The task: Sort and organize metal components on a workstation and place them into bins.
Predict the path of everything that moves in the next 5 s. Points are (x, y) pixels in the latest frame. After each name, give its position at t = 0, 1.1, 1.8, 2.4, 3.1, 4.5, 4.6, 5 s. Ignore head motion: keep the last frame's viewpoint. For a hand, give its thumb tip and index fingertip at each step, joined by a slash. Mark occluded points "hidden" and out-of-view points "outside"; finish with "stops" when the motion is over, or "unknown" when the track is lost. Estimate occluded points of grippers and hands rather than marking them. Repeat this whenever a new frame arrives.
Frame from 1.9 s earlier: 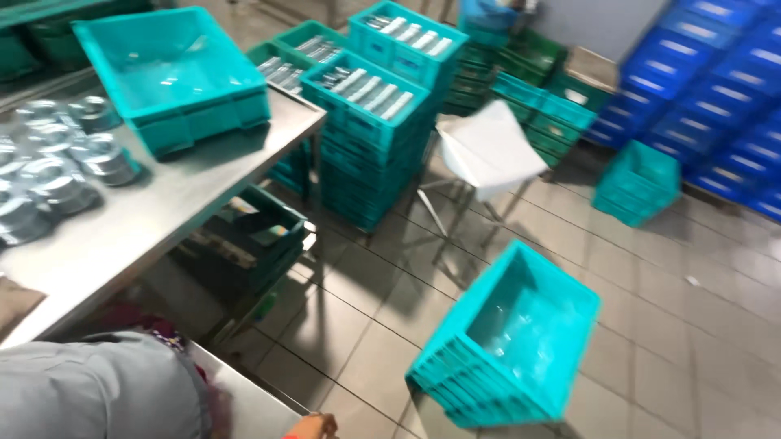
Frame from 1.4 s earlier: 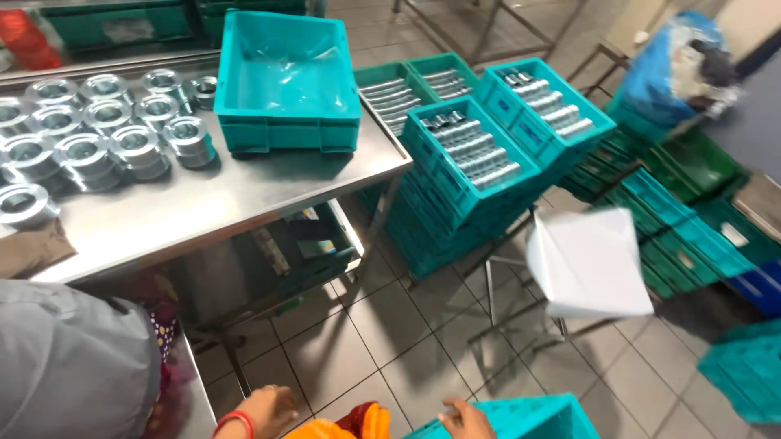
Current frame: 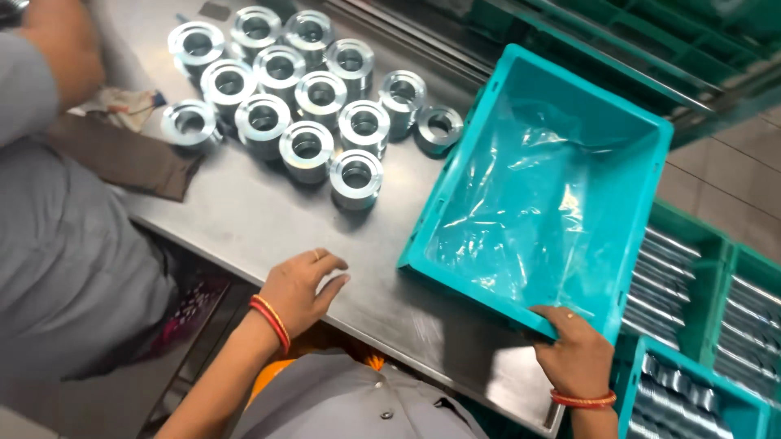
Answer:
teal plastic-lined crate: (543, 201) (534, 182) stops
steel pulley stack: (356, 179) (352, 204) (512, 210) (453, 221) stops
steel pulley stack: (306, 151) (307, 169) (397, 166) (497, 204) (470, 190) stops
steel pulley stack: (362, 127) (362, 127) (362, 127) (362, 127) (362, 127) (344, 114) (341, 131) (334, 127)
steel pulley stack: (262, 123) (262, 123) (262, 123) (262, 123) (262, 123) (260, 134) (264, 148) (269, 149)
left hand: (345, 282)/(342, 274) (314, 190)/(338, 147) (400, 181)/(405, 133) (521, 177)/(505, 168) (471, 170)/(447, 181) (271, 161)/(289, 118) (278, 176)/(298, 133) (285, 183)/(315, 137)
right hand: (527, 328)/(537, 308) (349, 229)/(337, 174) (513, 218)/(540, 199) (529, 197)/(506, 202) (466, 211)/(466, 205) (347, 156)/(330, 93) (348, 168)/(333, 105) (352, 170)/(388, 111)

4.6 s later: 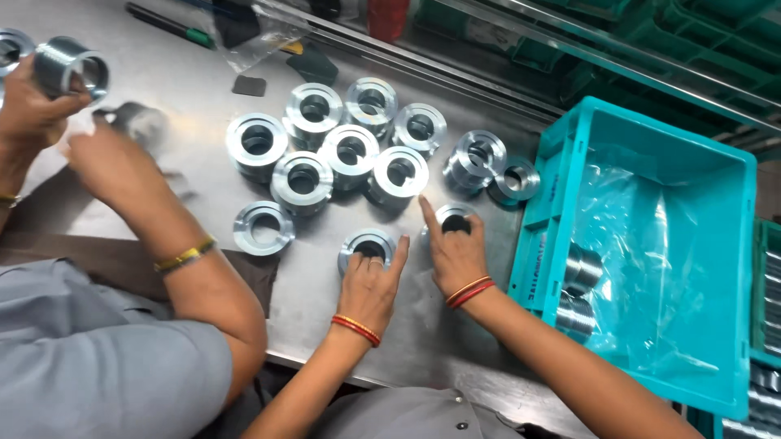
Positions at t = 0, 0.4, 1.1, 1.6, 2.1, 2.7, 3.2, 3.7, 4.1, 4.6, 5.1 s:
steel pulley stack: (582, 267) (582, 267) (582, 267) (582, 267) (582, 267) (596, 241) (578, 247) (590, 253) stops
steel pulley stack: (453, 227) (507, 268) (577, 232) (602, 206) stops
steel pulley stack: (367, 255) (375, 257) (656, 185) (609, 175) (594, 166) (586, 160) (603, 167) stops
steel pulley stack: (398, 176) (398, 176) (398, 176) (398, 176) (398, 176) (398, 176) (398, 176) (398, 176) (413, 163) (418, 173) (439, 214)
steel pulley stack: (301, 183) (301, 183) (301, 183) (301, 183) (301, 183) (301, 183) (301, 183) (301, 183) (317, 166) (319, 163) (372, 202)
left hand: (378, 276)/(399, 231) (386, 282)/(415, 230) (642, 217)/(639, 161) (615, 161)/(600, 141) (613, 141)/(563, 147) (586, 261)/(599, 247) (570, 251)/(571, 241) (531, 248)/(540, 233) (340, 197)/(341, 158) (339, 188)/(346, 145) (385, 231)/(398, 197)
right hand: (445, 250)/(425, 191) (500, 285)/(512, 206) (574, 207)/(571, 202) (633, 154)/(599, 157) (575, 168)/(564, 172) (577, 177)/(592, 166) (572, 253)/(587, 220) (585, 238)/(617, 186) (415, 200)/(403, 136) (421, 197)/(398, 152) (444, 234)/(443, 179)

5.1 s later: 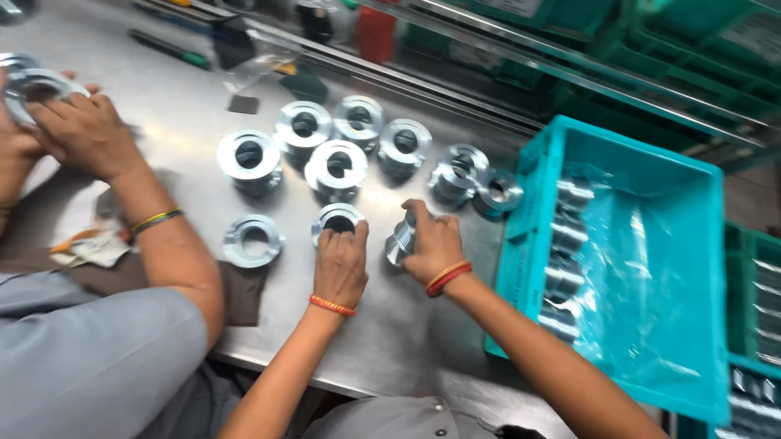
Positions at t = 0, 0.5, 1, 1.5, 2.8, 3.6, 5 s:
steel pulley stack: (405, 239) (656, 294) (592, 336) (584, 342) stops
steel pulley stack: (338, 228) (409, 261) (410, 260) (611, 247) hidden (600, 288) (600, 288)
steel pulley stack: (336, 169) (336, 169) (336, 169) (336, 169) (336, 169) (349, 201) (594, 246)
steel pulley stack: (250, 160) (250, 160) (250, 160) (250, 160) (250, 160) (237, 159) (424, 260)
left hand: (350, 257)/(362, 224) (411, 286)/(425, 245) (406, 277)/(404, 235) (616, 282)/(598, 212) (404, 223)/(408, 209) (264, 174)/(252, 127) (442, 282)/(427, 229)
right hand: (409, 260)/(406, 205) (627, 321)/(643, 252) (596, 327)/(588, 312) (663, 262)/(644, 236) (524, 254)/(536, 218) (351, 236)/(317, 193) (596, 237)/(597, 225)

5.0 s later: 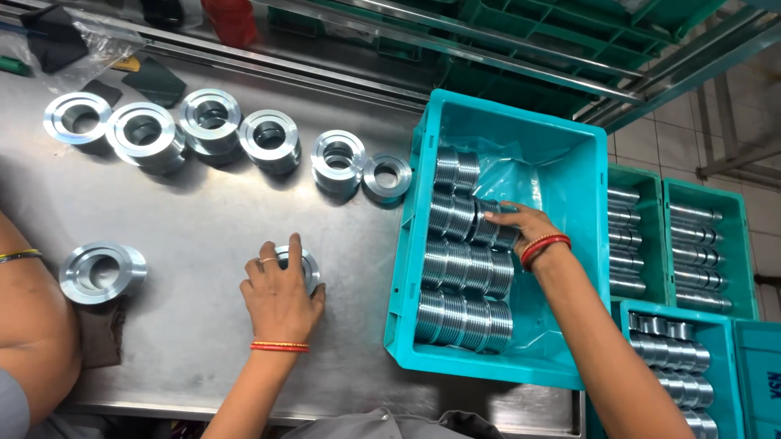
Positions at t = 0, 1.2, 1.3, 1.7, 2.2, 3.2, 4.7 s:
steel pulley stack: (293, 270) (481, 239) (515, 211) (504, 176) (500, 177) stops
steel pulley stack: (338, 162) (338, 162) (338, 162) (338, 162) (338, 162) (338, 162) (301, 250)
steel pulley: (101, 272) (101, 272) (101, 272) (101, 272) (101, 272) (101, 272) (227, 271)
left hand: (321, 289)/(294, 235) (479, 281)/(455, 190) (476, 260)/(461, 167) (461, 196)/(455, 190) (460, 210)/(456, 211) (451, 231)/(455, 226) (243, 289)/(209, 241)
right hand: (491, 216)/(498, 201) (472, 254)/(484, 192) (501, 225)/(523, 165) (501, 162)/(517, 147) (499, 176)/(502, 171) (479, 226)/(490, 207) (316, 272)/(306, 212)

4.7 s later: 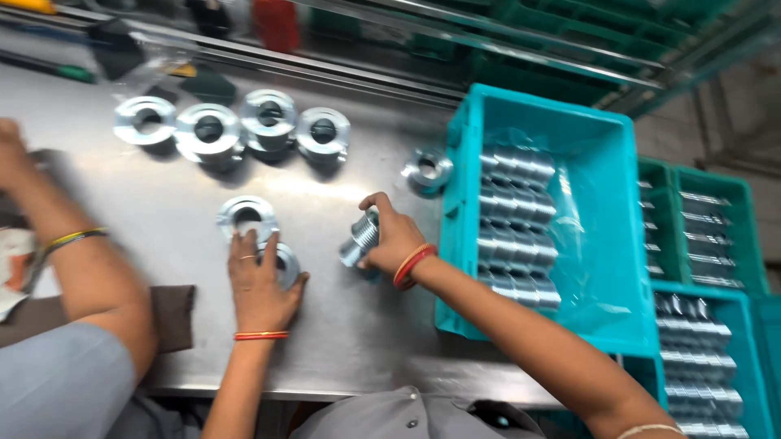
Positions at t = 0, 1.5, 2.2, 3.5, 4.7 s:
steel pulley stack: (364, 239) (582, 306) stops
steel pulley: (278, 266) (327, 258) (315, 253) (607, 233) (577, 264)
left hand: (306, 278)/(276, 234) (349, 279)/(316, 234) (329, 267)/(294, 224) (464, 303)/(442, 221) (262, 156)/(268, 140)
right hand: (377, 259)/(367, 204) (579, 287)/(592, 258) (564, 203)/(561, 186) (566, 259)/(601, 192) (331, 176)/(295, 126)

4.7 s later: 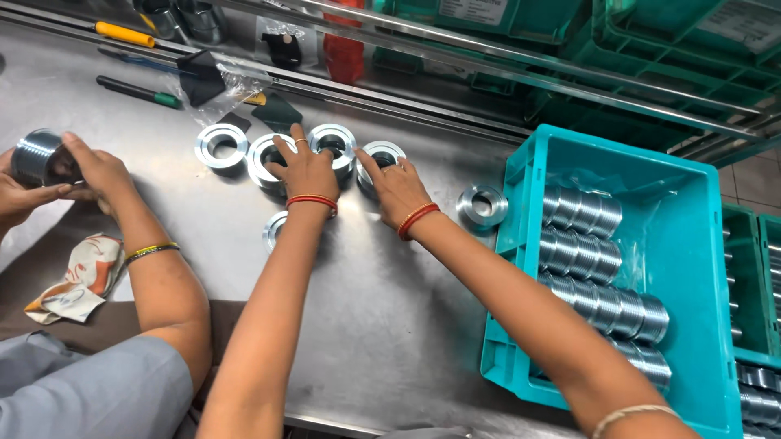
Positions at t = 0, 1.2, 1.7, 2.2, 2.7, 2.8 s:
steel pulley stack: (379, 167) (675, 246) (645, 261) (653, 262) stops
steel pulley stack: (330, 149) (397, 187) (433, 230) (425, 224) (490, 256) (561, 248)
steel pulley stack: (273, 162) (344, 189) (381, 234) (372, 237) (395, 234) (396, 235)
left hand: (324, 177)/(331, 162) (384, 221)/(376, 204) (414, 254)/(409, 238) (393, 257)/(404, 224) (405, 249)/(391, 201) (407, 254)/(382, 200)
right hand: (388, 201)/(359, 151) (652, 252)/(696, 220) (619, 253)/(646, 234) (419, 250)/(393, 202) (485, 274)/(490, 201) (553, 279)/(553, 196)

